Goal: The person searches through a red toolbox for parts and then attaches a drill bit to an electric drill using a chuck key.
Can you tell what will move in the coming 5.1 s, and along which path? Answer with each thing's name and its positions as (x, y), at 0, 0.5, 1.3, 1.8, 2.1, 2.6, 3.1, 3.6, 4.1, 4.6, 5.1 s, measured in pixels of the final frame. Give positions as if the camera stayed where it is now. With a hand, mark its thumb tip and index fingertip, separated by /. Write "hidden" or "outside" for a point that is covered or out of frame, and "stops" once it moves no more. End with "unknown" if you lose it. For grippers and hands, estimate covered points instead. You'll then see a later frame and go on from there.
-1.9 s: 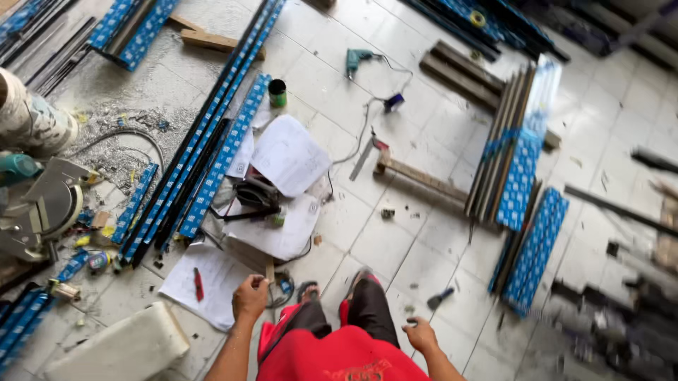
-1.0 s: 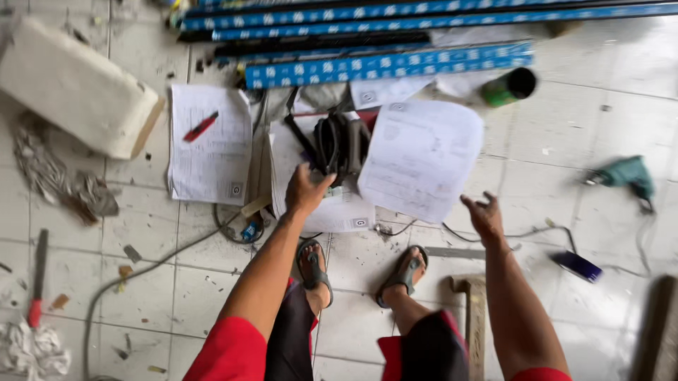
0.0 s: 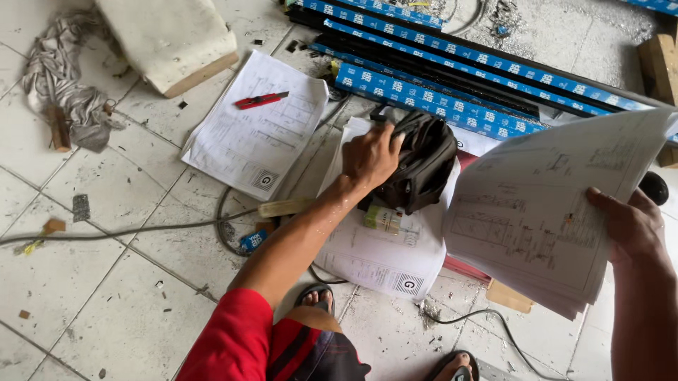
red toolbox lid: (464, 265) (464, 265) (464, 265) (464, 265) (464, 265) (464, 265) (464, 265) (465, 200) (473, 236) (413, 328) (410, 317)
thin stack of technical drawings: (546, 206) (514, 155) (278, 119) (340, 64) (340, 64) (340, 64) (340, 64) (340, 64) (340, 64) hidden hidden
thick stack of technical drawings: (381, 233) (381, 233) (381, 233) (381, 233) (378, 195) (326, 141) (288, 102) (277, 102) stops
dark shoulder bag: (415, 161) (335, 119) (284, 134) (262, 140) stops
open cardboard box: (511, 295) (511, 295) (511, 295) (511, 295) (511, 295) (543, 226) (530, 255) (578, 306) stops
left hand: (403, 141)/(392, 138) (318, 88)/(316, 90) (233, 138)/(217, 125) (351, 205)/(320, 193) (349, 189)/(338, 180) unknown
right hand: (592, 197)/(598, 180) (586, 83)/(586, 99) (316, 121)/(321, 128) (433, 197)/(465, 182) (442, 207)/(464, 201) (534, 248)/(551, 229) (554, 282)/(549, 267) (605, 326)/(601, 324) (629, 284)/(636, 274) (519, 227)/(511, 209) (454, 251)/(449, 243)

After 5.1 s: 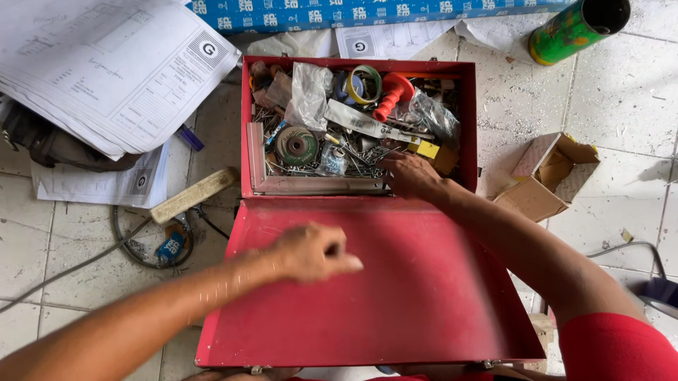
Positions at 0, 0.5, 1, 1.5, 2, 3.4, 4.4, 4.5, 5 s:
teal electric drill: outside outside outside outside hidden (279, 307) (278, 266) stops
yellow tape roll: (363, 85) (363, 85) (363, 85) (363, 85) (363, 85) (363, 85) (396, 127) (396, 137) (396, 137)
crumpled clear plastic bag: (308, 96) (308, 96) (308, 96) (308, 96) (308, 96) (294, 92) (370, 175) (370, 175) (370, 157)
left hand: (353, 274)/(333, 266) (290, 189)/(283, 173) (287, 187)/(284, 171) (299, 211)/(290, 195) (353, 225)/(350, 213) (249, 287)/(262, 285) (277, 241)/(278, 242) (278, 238)/(278, 240) (272, 235)/(276, 239)
right hand: (383, 182)/(378, 173) (548, 129)/(547, 112) (668, 192)/(677, 205) (677, 179)/(675, 191) unknown

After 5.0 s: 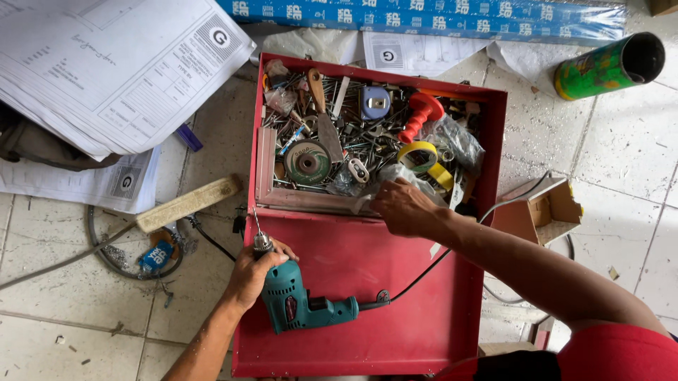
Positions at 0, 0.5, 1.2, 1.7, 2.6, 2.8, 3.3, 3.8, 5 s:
teal electric drill: (292, 301) (295, 303) (301, 300) (317, 304) (327, 309) (324, 311) (316, 315) (311, 314) (304, 315)
orange plastic drill handle: (420, 115) (426, 106) (434, 106) (417, 146) (436, 102) (436, 102) (427, 109) (447, 95) (427, 97)
yellow tape roll: (417, 158) (417, 158) (417, 158) (403, 184) (431, 127) (433, 126) (441, 145) stops
crumpled clear plastic bag: (394, 182) (409, 190) (409, 190) (422, 179) (454, 154) (453, 156) (456, 185) stops
left hand: (284, 261)/(287, 265) (282, 261)/(287, 265) (282, 260)/(287, 261) (286, 264)/(288, 265) (295, 261)/(293, 264) (296, 263)/(294, 265) (298, 263)/(294, 265) stops
right hand: (387, 211)/(372, 213) (396, 160)/(386, 132) (413, 153)/(431, 107) (408, 211)/(398, 178) (446, 122)/(447, 125) (452, 131)/(447, 125) (392, 169)/(386, 166) (438, 131)/(427, 125) (379, 162)/(367, 140)

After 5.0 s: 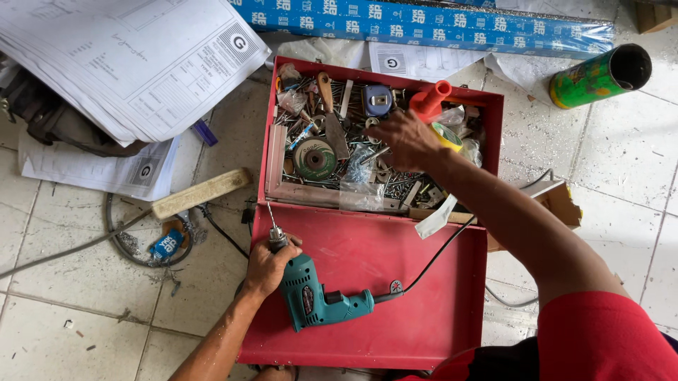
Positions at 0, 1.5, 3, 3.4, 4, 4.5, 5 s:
green pencil: hidden (317, 140) (329, 105) (331, 103) (335, 101) stops
right hand: (383, 161)/(371, 140) (359, 151)/(346, 126) (349, 158)/(337, 154) (303, 128)/(293, 110) (328, 119)/(330, 90) (309, 119)/(302, 95) (337, 100)/(335, 84)

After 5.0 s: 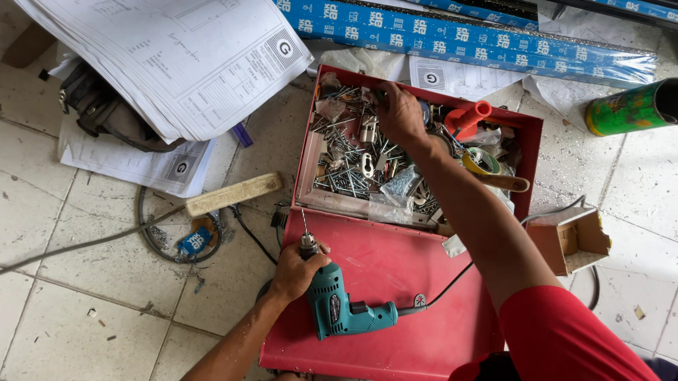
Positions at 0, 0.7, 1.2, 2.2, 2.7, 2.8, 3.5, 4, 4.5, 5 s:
green grinding disc: (432, 151) (432, 151) (432, 151) (432, 151) (432, 151) (432, 151) (432, 151) (433, 152) (351, 180) (351, 180)
wooden-handled putty knife: (496, 181) (496, 181) (496, 181) (496, 181) (496, 181) (496, 181) (496, 181) (496, 181) (496, 181) (451, 175)
L-shaped aluminium frame corner: (327, 201) (327, 201) (327, 201) (333, 198) (379, 121) (375, 123) (344, 172) (402, 156) stops
right hand: (377, 111)/(376, 95) (358, 143)/(350, 138) (352, 211)/(347, 190) (380, 212)/(368, 193) (425, 147)/(420, 132) (423, 152)/(421, 137) (382, 213)/(378, 200) (431, 171)/(450, 136) (371, 221)/(368, 189) (451, 197)/(439, 179)

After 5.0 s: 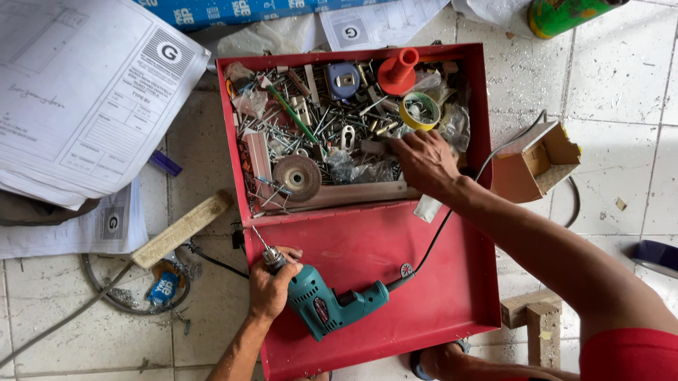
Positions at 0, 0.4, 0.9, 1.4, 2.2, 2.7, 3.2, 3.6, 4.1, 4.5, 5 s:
orange plastic drill handle: (398, 71) (398, 71) (398, 71) (398, 71) (398, 71) (398, 71) (398, 71) (398, 71) (400, 89) (387, 142) (374, 179)
yellow tape roll: (420, 110) (420, 110) (420, 110) (420, 110) (420, 110) (420, 110) (408, 168) (418, 170) (423, 175) stops
crumpled clear plastic bag: (447, 157) (417, 170) (444, 162) (377, 172) (273, 187) (279, 207) stops
wooden-handled putty knife: (390, 146) (327, 199) (352, 199) stops
right hand: (404, 160)/(386, 146) (330, 200)/(317, 176) (413, 164)/(394, 142) (322, 182)/(313, 179) (285, 222)/(273, 197) (413, 127)/(430, 77) (412, 185)/(392, 168) (401, 189)/(394, 167) (414, 100)/(414, 72) (396, 166)/(388, 148) (394, 188)/(381, 166)

